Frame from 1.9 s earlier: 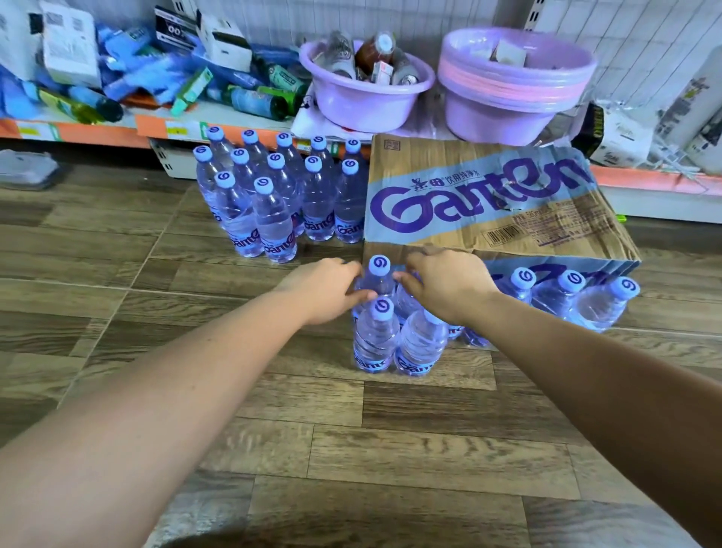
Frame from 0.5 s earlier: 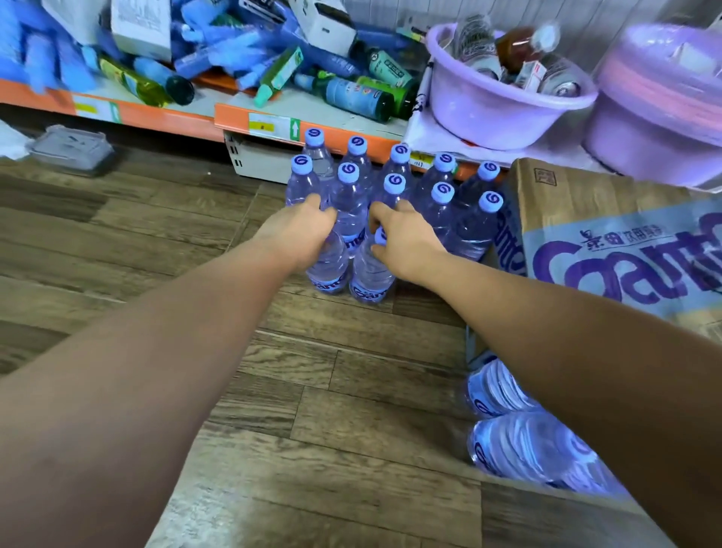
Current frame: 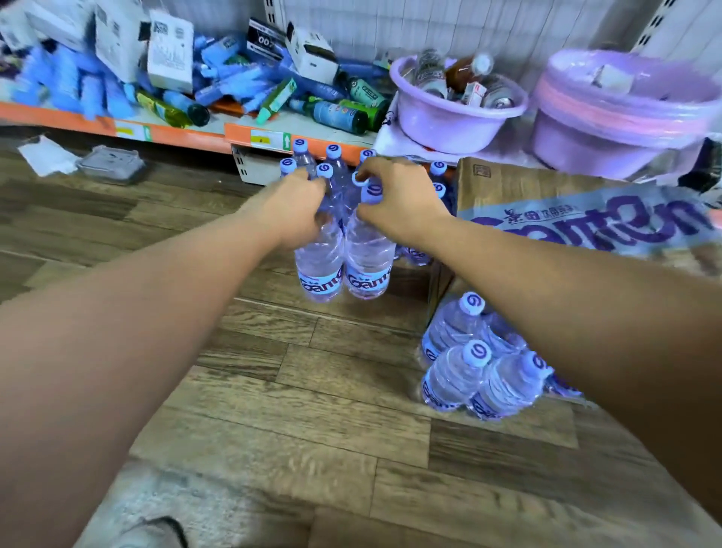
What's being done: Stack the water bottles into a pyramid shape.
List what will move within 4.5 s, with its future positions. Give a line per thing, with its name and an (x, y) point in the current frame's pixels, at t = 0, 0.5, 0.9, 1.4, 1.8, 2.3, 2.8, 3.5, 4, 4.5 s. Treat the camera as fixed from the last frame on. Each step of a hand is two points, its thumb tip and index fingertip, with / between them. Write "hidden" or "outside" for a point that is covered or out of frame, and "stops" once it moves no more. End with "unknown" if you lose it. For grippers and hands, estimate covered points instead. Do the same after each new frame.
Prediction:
Ganten water bottle: (319, 254) (454, 240) (641, 338) (662, 407) (597, 412) (570, 405) (557, 407) (553, 402) stops
Ganten water bottle: (369, 251) (560, 251) outside outside (682, 423) (636, 413) (614, 416) (607, 417) stops
Ganten water bottle: (418, 225) (418, 225) (418, 225) (418, 225) (418, 225) (418, 225) (418, 225) (418, 225) (418, 225) (409, 213)
left hand: (326, 214)/(318, 193) (489, 153)/(466, 135) outside/(666, 230) outside/(701, 333) (653, 397)/(631, 365) (609, 388)/(595, 365) (600, 388)/(587, 363) (378, 247)/(369, 204) (291, 187)/(292, 162) (384, 189)/(405, 172)
right hand: (364, 203)/(358, 177) (566, 145)/(552, 119) outside outside (712, 387)/(699, 361) (660, 388)/(652, 362) (643, 397)/(636, 370) (452, 264)/(459, 240) (397, 193)/(410, 169) (431, 199)/(429, 195)

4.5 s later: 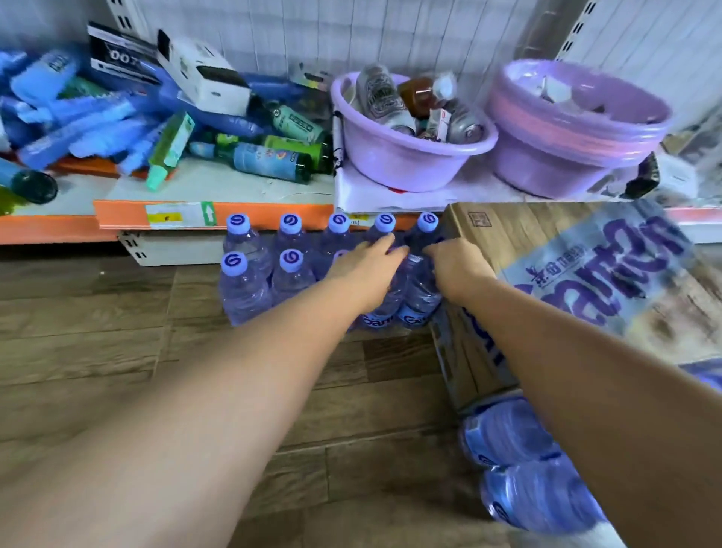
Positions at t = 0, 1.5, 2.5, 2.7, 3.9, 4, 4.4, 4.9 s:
Ganten water bottle: (381, 307) (711, 334) outside outside outside stops
Ganten water bottle: (421, 296) outside outside outside outside stops
left hand: (382, 272)/(399, 241) outside outside outside outside outside/(716, 337) (483, 341)/(462, 274) (282, 313)/(251, 255)
right hand: (439, 270)/(428, 261) outside outside outside outside outside (579, 357)/(574, 299) (377, 311)/(373, 259)

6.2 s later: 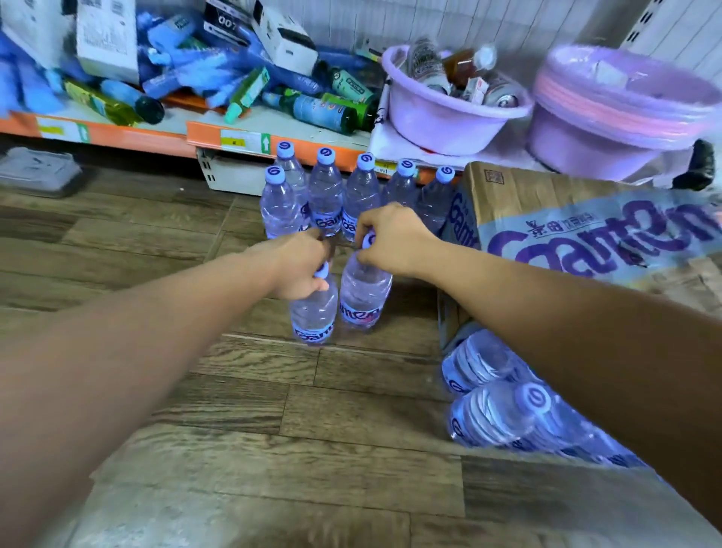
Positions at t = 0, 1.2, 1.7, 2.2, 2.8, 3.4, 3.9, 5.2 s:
Ganten water bottle: (315, 307) (505, 487) (491, 479) (489, 476) (483, 471) (485, 477) stops
Ganten water bottle: (364, 288) (586, 501) (559, 494) stops
Ganten water bottle: (280, 206) (280, 206) (280, 206) (280, 206) (280, 206) (280, 206) (280, 206) (221, 269)
Ganten water bottle: (291, 169) (291, 169) (291, 169) (291, 169) (291, 169) (291, 169) (291, 169) (273, 255)
left hand: (326, 284)/(322, 262) (560, 504)/(548, 467) (552, 490)/(536, 450) (532, 490)/(544, 463) (538, 492)/(539, 448) (396, 336)/(381, 295) (269, 213)/(268, 162) (253, 229)/(245, 216)
right hand: (357, 248)/(357, 241) (629, 498)/(607, 465) (597, 487)/(580, 455) (607, 494)/(584, 474) (599, 499)/(568, 452) (478, 351)/(481, 312) (334, 245)/(344, 219) (266, 212)/(270, 206)

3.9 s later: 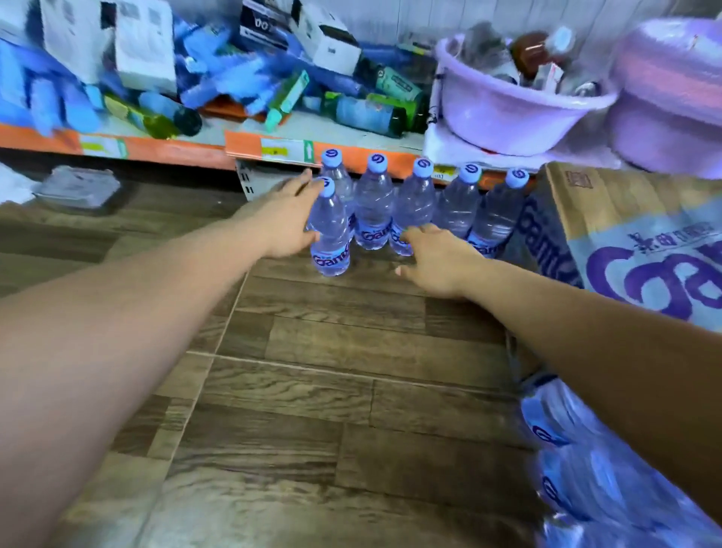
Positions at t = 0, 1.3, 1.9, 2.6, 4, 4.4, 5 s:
Ganten water bottle: (329, 228) (282, 298) (526, 270) outside outside outside outside
Ganten water bottle: (336, 175) (330, 279) (690, 276) outside outside outside outside
left hand: (320, 231)/(318, 173) (306, 252)/(296, 236) (691, 148)/(648, 109) unknown
right hand: (394, 267)/(403, 235) (320, 232)/(322, 224) outside unknown

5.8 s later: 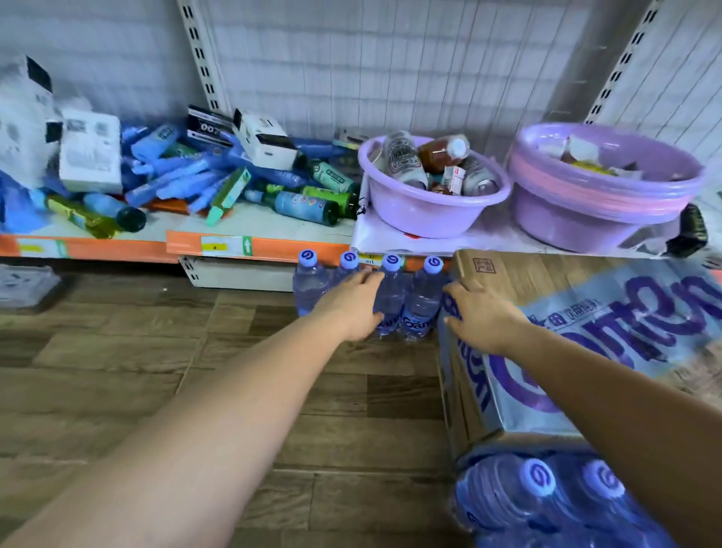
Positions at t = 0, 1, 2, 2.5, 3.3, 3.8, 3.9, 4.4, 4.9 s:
Ganten water bottle: (389, 296) (380, 369) outside outside outside outside outside outside outside
Ganten water bottle: (423, 298) (417, 369) outside outside outside outside outside outside outside
left hand: (383, 310)/(381, 262) (379, 339)/(382, 323) outside outside outside outside outside outside (648, 505)/(607, 440)
right hand: (445, 313)/(445, 281) (431, 344)/(420, 330) outside outside outside outside outside outside (712, 516)/(667, 464)

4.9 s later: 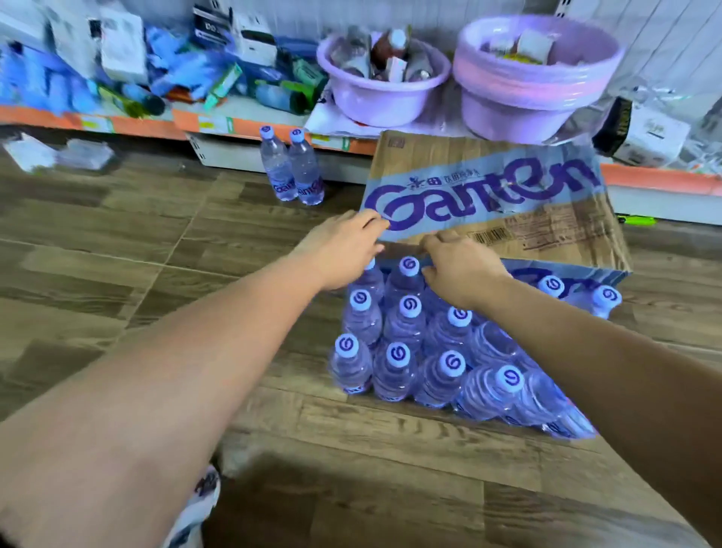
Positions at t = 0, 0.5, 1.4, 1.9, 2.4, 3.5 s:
Ganten water bottle: (278, 165) (278, 165) (278, 179) (243, 243) (221, 397) (339, 417)
Ganten water bottle: (306, 168) (306, 168) (302, 178) (281, 233) (259, 356) (385, 425)
left hand: (381, 243)/(382, 219) (248, 176)/(244, 148) (261, 155)/(268, 142) (229, 212)/(228, 204) (202, 373)/(196, 360) (331, 412)/(334, 392)
right hand: (427, 260)/(425, 242) (296, 193)/(303, 174) (300, 160)/(296, 144) (269, 201)/(266, 197) (236, 330)/(233, 317) (382, 416)/(377, 400)

